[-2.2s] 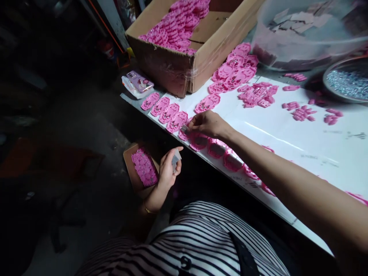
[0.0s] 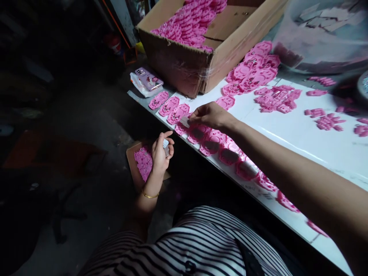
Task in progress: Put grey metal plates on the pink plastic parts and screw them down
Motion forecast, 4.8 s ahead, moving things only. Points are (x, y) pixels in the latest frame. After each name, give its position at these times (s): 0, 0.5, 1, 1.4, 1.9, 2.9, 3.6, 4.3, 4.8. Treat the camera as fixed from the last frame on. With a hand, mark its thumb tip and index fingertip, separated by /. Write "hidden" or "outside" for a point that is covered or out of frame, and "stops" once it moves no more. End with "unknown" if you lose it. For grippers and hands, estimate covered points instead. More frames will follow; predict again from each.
dark grey metal plate: hidden hidden (168, 140) (170, 140) (174, 140) (174, 115) stops
grey metal plate: hidden hidden (168, 151) (172, 152) (167, 150) hidden (161, 129) (184, 125) (212, 120)
left hand: (165, 132)/(172, 132) (172, 131)/(175, 128) (162, 130)/(173, 124) (163, 130)/(178, 126) (172, 138)/(174, 144) (167, 122)/(168, 124) (145, 116)/(161, 112) (173, 119)/(184, 112) (204, 132)/(197, 124)
right hand: (189, 122)/(191, 123) (189, 124)/(190, 124) (169, 140)/(176, 143) (170, 141)/(176, 141) (174, 139)/(173, 139) (179, 115)/(180, 115) (159, 141)/(165, 142) (178, 138)/(178, 137) (230, 121)/(219, 120)

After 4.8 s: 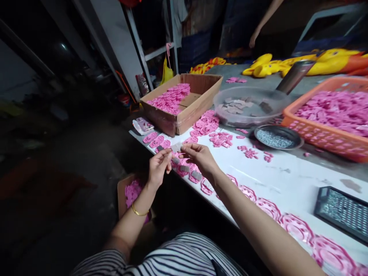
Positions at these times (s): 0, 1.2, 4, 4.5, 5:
grey metal plate: (176, 148) (174, 165) hidden hidden hidden
left hand: (171, 153)/(171, 151) (176, 167)/(179, 160) (231, 101)/(232, 100) (240, 106)/(237, 104) (246, 114)/(247, 117)
right hand: (181, 147)/(181, 148) (180, 163)/(180, 167) unknown

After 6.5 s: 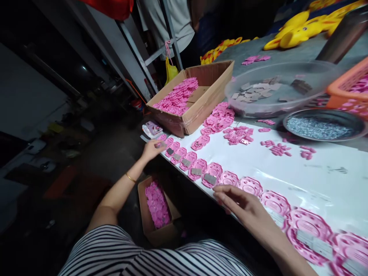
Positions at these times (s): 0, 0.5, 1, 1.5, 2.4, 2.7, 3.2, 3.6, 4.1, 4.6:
grey metal plate: (159, 145) (155, 141) (157, 142) (157, 142) (165, 138) stops
left hand: (167, 150)/(166, 145) (159, 141)/(157, 141) (159, 141)/(157, 141) (159, 141)/(156, 141) (341, 222)/(353, 221) outside outside unknown
right hand: (216, 193)/(212, 192) (215, 213)/(212, 213) (215, 215)/(212, 214) (213, 217)/(211, 216) unknown

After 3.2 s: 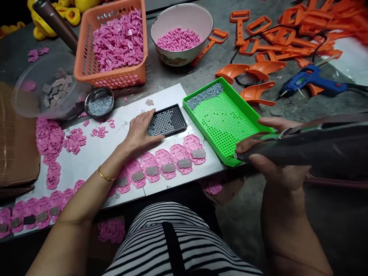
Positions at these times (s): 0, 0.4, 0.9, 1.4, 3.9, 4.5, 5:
grey electric screwdriver: (313, 146) (315, 154) (320, 166) (319, 166) hidden hidden (243, 60)
left hand: (164, 138)/(157, 110) (189, 151)/(187, 136) (203, 158)/(199, 151) (203, 156)/(198, 151) unknown
right hand: (242, 156)/(260, 120) (254, 159)/(274, 132) (267, 168)/(281, 146) (269, 164)/(283, 145) unknown

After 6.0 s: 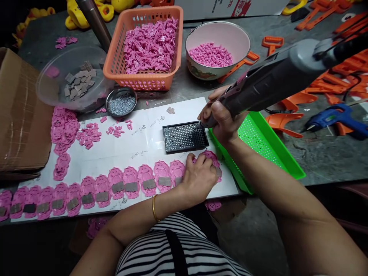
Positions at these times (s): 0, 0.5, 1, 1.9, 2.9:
grey electric screwdriver: (271, 79) (262, 83) (287, 113) (354, 192) outside
right hand: (212, 104)/(213, 98) (206, 108)/(208, 104) unknown

